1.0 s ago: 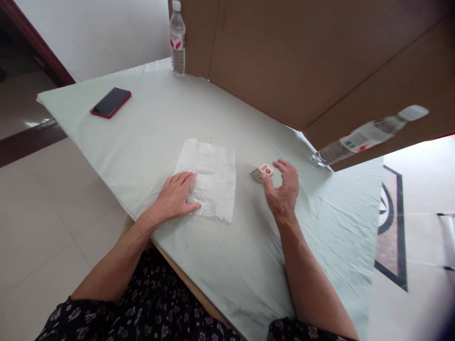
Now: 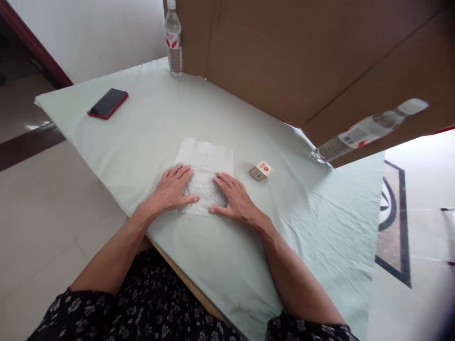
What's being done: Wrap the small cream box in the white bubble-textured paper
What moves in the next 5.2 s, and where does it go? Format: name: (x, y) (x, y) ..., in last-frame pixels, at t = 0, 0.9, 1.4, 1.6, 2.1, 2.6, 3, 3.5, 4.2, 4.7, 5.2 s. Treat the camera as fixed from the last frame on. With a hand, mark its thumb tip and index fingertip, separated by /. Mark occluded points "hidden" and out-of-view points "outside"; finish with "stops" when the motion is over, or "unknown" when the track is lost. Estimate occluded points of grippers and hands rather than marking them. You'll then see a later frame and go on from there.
small cream box: (261, 171) (261, 171) (204, 178) stops
white bubble-textured paper: (205, 176) (205, 176) (205, 176) (205, 176) (205, 176) (205, 176) (205, 176) (205, 176) (203, 175) (205, 168) (205, 167)
left hand: (195, 195)/(194, 171) (194, 197)/(190, 170) (195, 198)/(190, 169) (195, 198)/(190, 169) (194, 198)/(190, 169) (194, 198)/(190, 169) (194, 198)/(190, 170) (189, 208)/(189, 182) (188, 199)/(193, 201) (195, 180)/(195, 180) (203, 175)/(200, 178)
right hand: (207, 211)/(211, 178) (254, 175)/(263, 164) (203, 186)/(203, 169) (204, 187)/(205, 166) (206, 188)/(205, 165) (205, 188)/(205, 164) (206, 188)/(205, 163) (206, 190)/(206, 163) (206, 188)/(208, 163) (214, 186)/(215, 173) (214, 176)/(219, 180)

